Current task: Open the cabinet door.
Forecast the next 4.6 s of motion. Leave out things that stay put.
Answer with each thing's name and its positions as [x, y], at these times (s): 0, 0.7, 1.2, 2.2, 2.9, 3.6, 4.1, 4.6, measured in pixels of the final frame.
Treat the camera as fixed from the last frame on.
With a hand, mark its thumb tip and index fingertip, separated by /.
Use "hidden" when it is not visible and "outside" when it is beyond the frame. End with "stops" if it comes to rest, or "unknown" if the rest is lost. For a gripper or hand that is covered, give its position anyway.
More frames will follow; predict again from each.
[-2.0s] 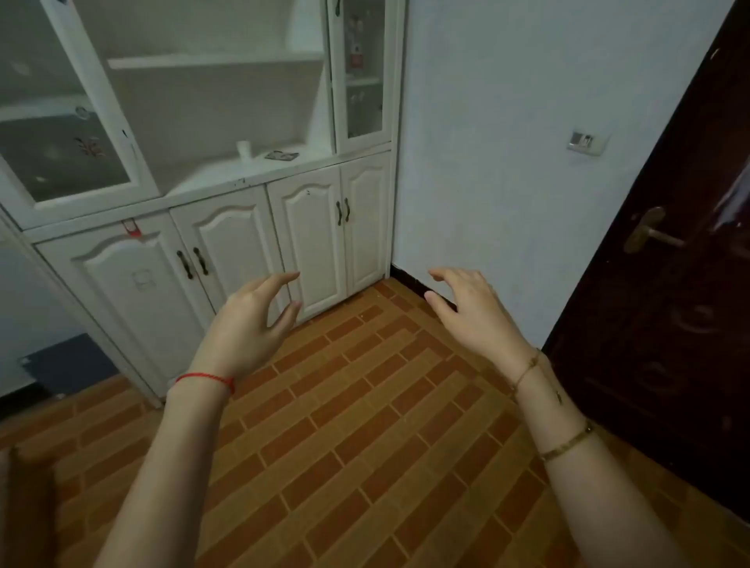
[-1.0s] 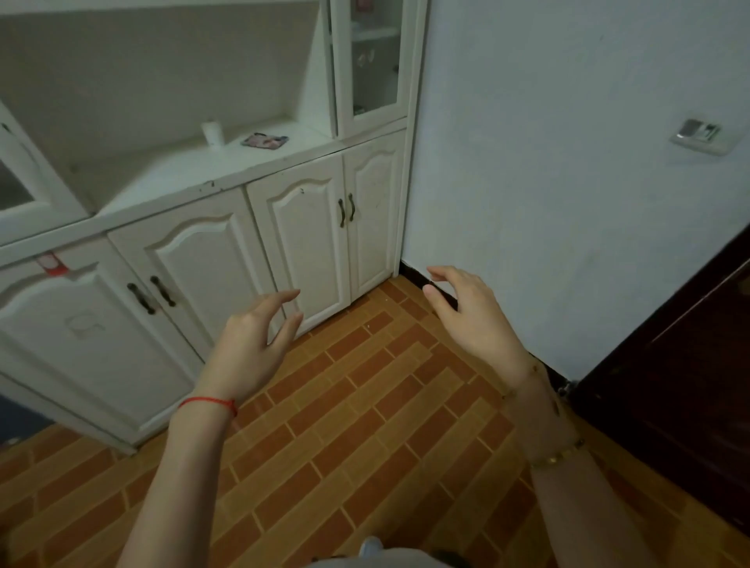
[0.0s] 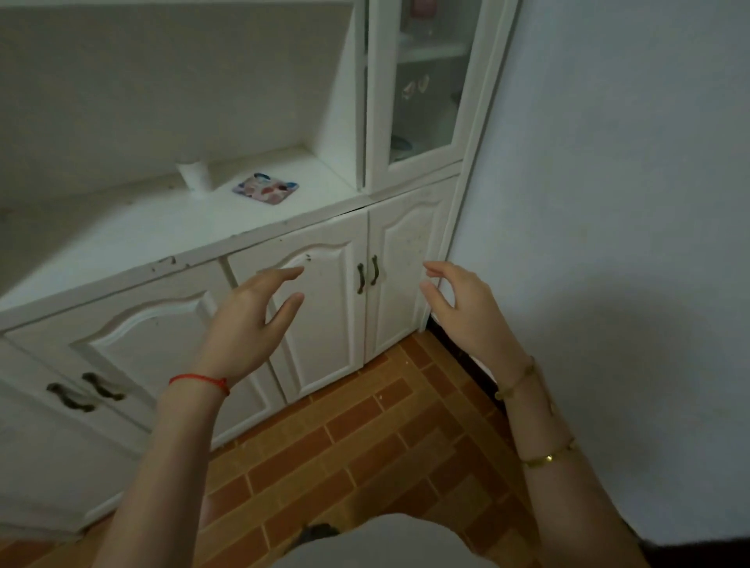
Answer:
white cabinet door with glass panel: [428, 82] [428, 82] [428, 82] outside outside outside outside outside
left hand: [300, 296]/[300, 271] [326, 182]/[326, 166] [344, 58]/[345, 35] outside outside [536, 3]/outside [588, 25]/outside [638, 39]/outside
right hand: [424, 283]/[423, 266] [404, 191]/[404, 182] [396, 64]/[397, 53] outside outside outside outside outside

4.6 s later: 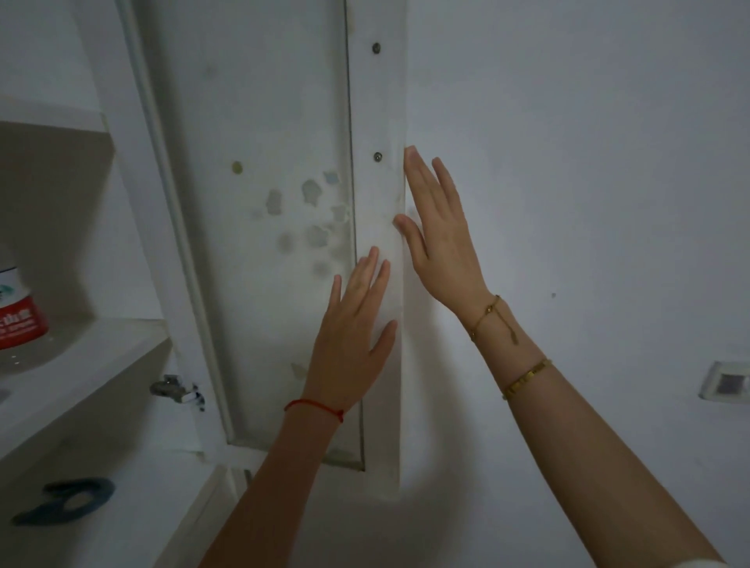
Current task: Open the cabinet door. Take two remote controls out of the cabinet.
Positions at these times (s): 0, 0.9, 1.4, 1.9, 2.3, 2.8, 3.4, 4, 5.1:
white cabinet door with glass panel: [275, 199] [273, 200] [268, 247] [268, 247] [268, 247] [268, 247] [268, 247] [268, 247] hidden
TV remote with colored buttons: outside outside outside outside outside outside outside [92, 534] outside
white remote with small screen: outside outside outside outside outside outside outside [132, 479] outside
left hand: [391, 315]/[382, 261] [397, 303]/[384, 254] [271, 338]/[235, 292] outside outside outside outside [143, 535]/[81, 521] outside
right hand: [404, 207]/[415, 157] [407, 208]/[414, 167] [291, 266]/[284, 233] [73, 363]/[59, 333] outside outside outside [152, 491]/[119, 483] outside

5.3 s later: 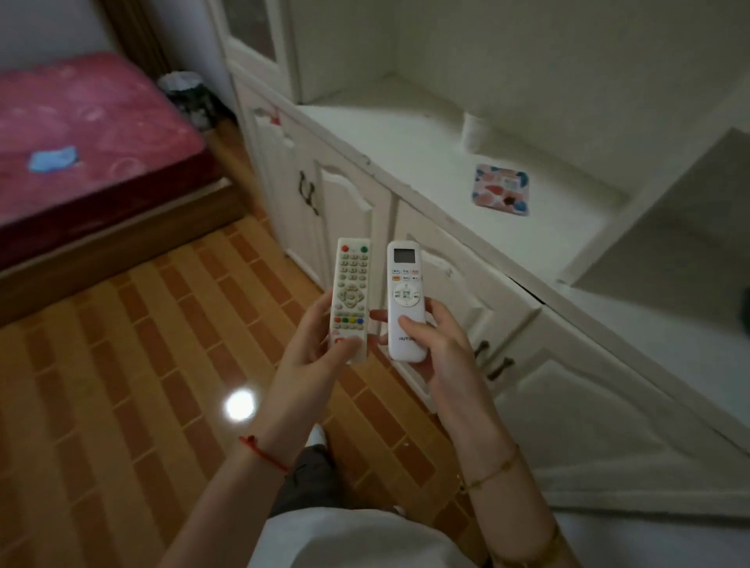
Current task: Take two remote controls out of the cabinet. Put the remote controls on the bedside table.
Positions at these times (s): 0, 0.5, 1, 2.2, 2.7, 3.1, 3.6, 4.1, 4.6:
TV remote with colored buttons: [350, 297] [113, 272] outside outside outside outside outside outside outside
white remote with small screen: [405, 300] [183, 257] outside outside outside outside outside outside outside
left hand: [359, 339]/[354, 288] [122, 297]/[89, 260] outside outside outside outside outside outside outside
right hand: [395, 320]/[400, 295] [162, 272]/[169, 251] outside outside outside outside outside outside outside

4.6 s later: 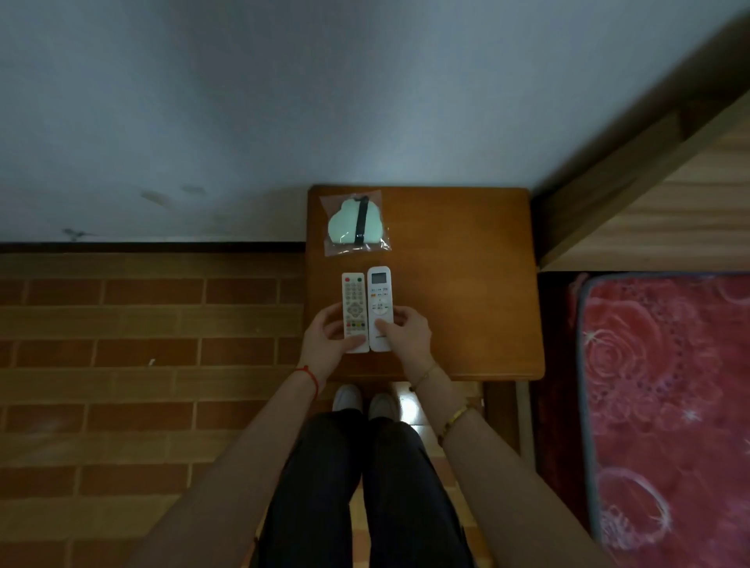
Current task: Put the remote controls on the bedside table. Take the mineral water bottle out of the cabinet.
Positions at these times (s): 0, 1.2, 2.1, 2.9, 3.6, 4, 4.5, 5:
left hand: [365, 341]/[346, 308] [355, 345]/[340, 312] [37, 517]/[41, 371] unknown
right hand: [380, 320]/[391, 308] [380, 329]/[391, 318] [318, 369]/[351, 255] unknown

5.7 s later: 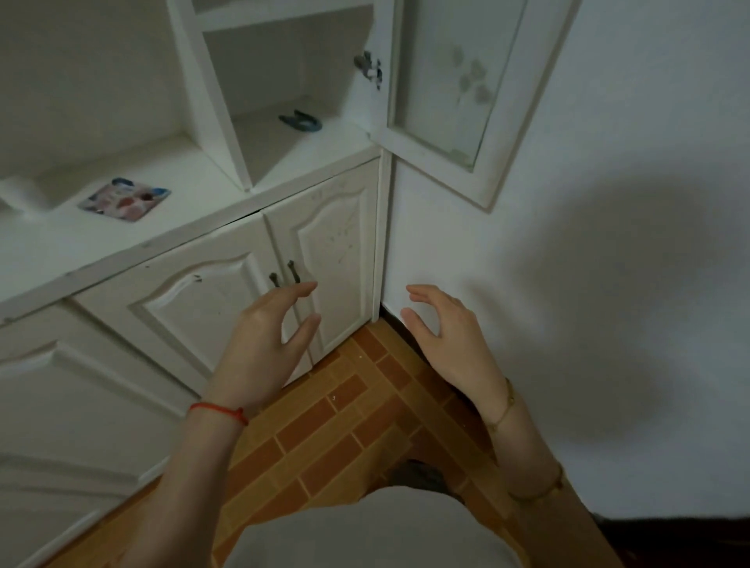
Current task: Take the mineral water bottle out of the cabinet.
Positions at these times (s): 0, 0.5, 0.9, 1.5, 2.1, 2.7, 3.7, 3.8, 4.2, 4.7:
water bottle with red cap: hidden outside outside outside outside outside outside [220, 19] [137, 134] outside
left hand: [318, 317]/[316, 287] [329, 183]/[324, 159] [334, 89]/[327, 65] outside outside outside [264, 57]/[253, 57] [252, 80]/[242, 78] [199, 195]/[178, 200] [96, 441]/[58, 457]
right hand: [405, 307]/[407, 283] [385, 183]/[384, 169] [376, 90]/[372, 75] outside outside outside outside outside [173, 117]/[152, 110] [3, 380]/outside

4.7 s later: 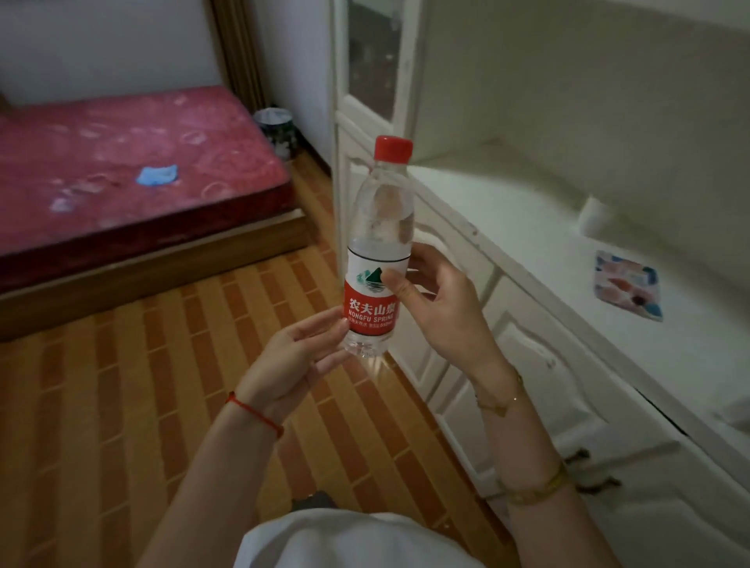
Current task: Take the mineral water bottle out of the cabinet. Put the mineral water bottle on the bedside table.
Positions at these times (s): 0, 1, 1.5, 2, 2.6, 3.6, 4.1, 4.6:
water bottle with red cap: [379, 249] outside outside outside outside outside outside outside
left hand: [347, 329]/[350, 308] [5, 280]/[12, 278] outside outside outside outside outside outside
right hand: [384, 271]/[391, 248] outside outside outside outside outside outside outside

